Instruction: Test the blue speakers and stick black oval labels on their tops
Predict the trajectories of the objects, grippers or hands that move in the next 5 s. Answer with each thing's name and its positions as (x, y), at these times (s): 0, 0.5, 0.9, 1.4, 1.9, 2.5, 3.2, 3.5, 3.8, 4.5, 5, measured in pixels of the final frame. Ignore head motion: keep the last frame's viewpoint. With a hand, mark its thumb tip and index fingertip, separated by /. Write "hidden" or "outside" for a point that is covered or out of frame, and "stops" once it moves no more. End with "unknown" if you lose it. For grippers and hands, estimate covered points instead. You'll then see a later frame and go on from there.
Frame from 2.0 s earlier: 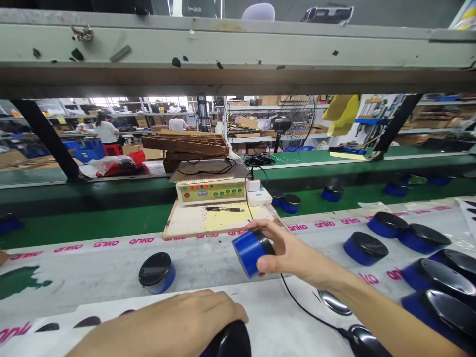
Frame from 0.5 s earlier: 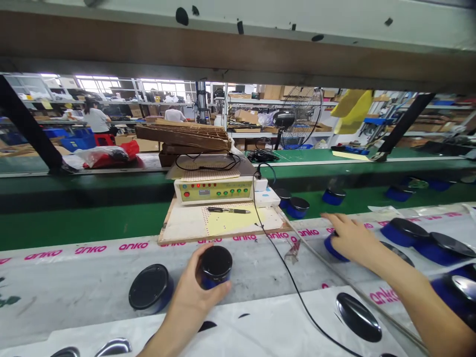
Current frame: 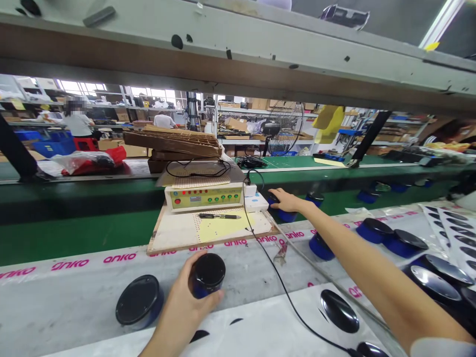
blue speaker with black top: (285, 212) (336, 223) (325, 226) (325, 226) (325, 226) hidden hidden hidden hidden hidden hidden
left hand: (221, 287)/(204, 254) (220, 292)/(207, 255) (218, 301)/(213, 256) (218, 302)/(213, 258) (214, 282)/(206, 250) stops
right hand: (272, 200)/(271, 194) (307, 201)/(311, 202) (196, 236)/(195, 235) (196, 235)/(198, 232) (218, 216)/(218, 212) (197, 215)/(206, 215) (198, 223)/(209, 224) (198, 223)/(206, 224) (199, 224)/(207, 224) stops

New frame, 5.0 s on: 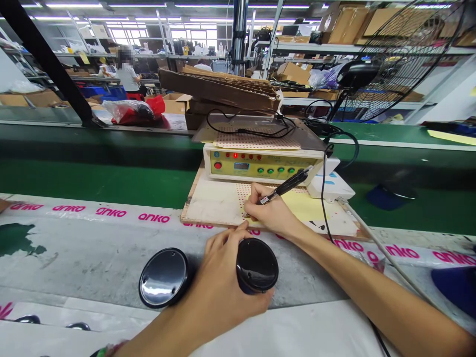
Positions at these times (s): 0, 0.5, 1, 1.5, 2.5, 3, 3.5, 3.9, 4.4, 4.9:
black pen: (281, 189) (289, 193) (285, 195) (286, 189) (283, 192) (283, 193) (302, 177) (287, 178) (278, 180) (280, 179)
right hand: (247, 206)/(256, 205) (250, 206)/(260, 206) (247, 210)/(259, 210) (251, 203)/(263, 202) (248, 207)/(258, 207) (249, 209)/(258, 208) (265, 179)/(281, 182) (243, 187)/(259, 192) (238, 184)/(245, 192) (238, 183)/(249, 191)

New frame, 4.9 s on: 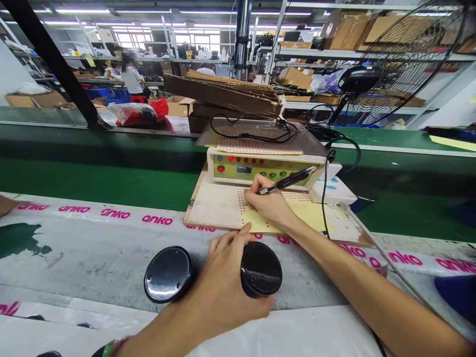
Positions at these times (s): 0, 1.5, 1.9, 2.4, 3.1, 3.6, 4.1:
black pen: (283, 183) (277, 186) (277, 186) (285, 175) (279, 196) stops
right hand: (240, 186)/(252, 195) (236, 193)/(247, 201) (235, 195)/(248, 203) (253, 192)/(265, 194) (250, 219)/(242, 222) stops

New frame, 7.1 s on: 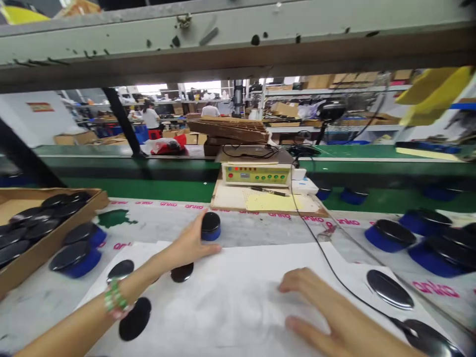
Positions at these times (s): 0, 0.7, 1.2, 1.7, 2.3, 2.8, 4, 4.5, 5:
blue speaker with black top: (210, 226) (174, 236) (183, 238) (265, 327) (268, 323) (269, 324) hidden hidden hidden
black oval label: hidden (201, 273) (240, 289) (295, 311) (266, 312) (266, 314) hidden hidden hidden
black test cable with plug: (342, 284) (342, 284) (342, 284) (342, 284) (342, 284) (342, 284) (349, 262) (353, 250) (366, 255)
left hand: (212, 228)/(206, 211) (175, 230)/(174, 230) (186, 232)/(172, 228) (262, 348)/(257, 284) (277, 350)/(251, 278) (275, 346)/(250, 279) unknown
right hand: (287, 315)/(273, 287) (216, 276)/(194, 276) (226, 279)/(224, 280) (301, 295)/(308, 315) (280, 293)/(289, 319) (276, 294)/(286, 320) (388, 291)/(378, 290) (450, 304)/(431, 293) (460, 303)/(446, 291)

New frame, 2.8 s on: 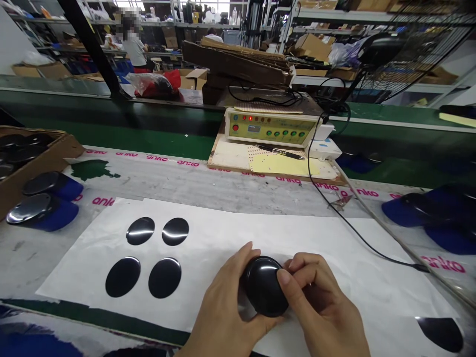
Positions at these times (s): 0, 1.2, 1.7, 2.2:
black test cable with plug: (364, 241) (372, 238) (378, 224) (398, 230)
right hand: (283, 269)/(291, 295) (420, 275)/(400, 269) outside/(458, 275) outside

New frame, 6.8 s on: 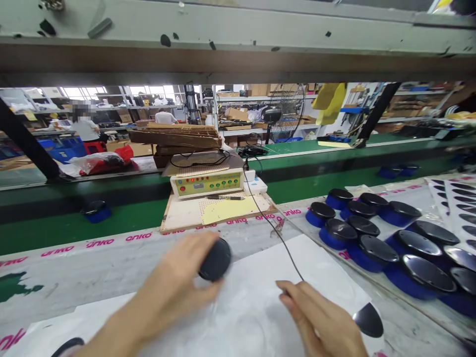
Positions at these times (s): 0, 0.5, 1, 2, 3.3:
blue speaker with black top: (214, 260) (189, 246) stops
blue speaker with black top: (338, 233) (359, 231) (332, 256) (255, 273) (271, 290)
black test cable with plug: (289, 253) (307, 255) (333, 258) (282, 244) (269, 244)
left hand: (215, 272)/(219, 237) (359, 250)/(339, 219) (304, 254)/(288, 232) (225, 229)/(261, 240) (259, 308)/(277, 323)

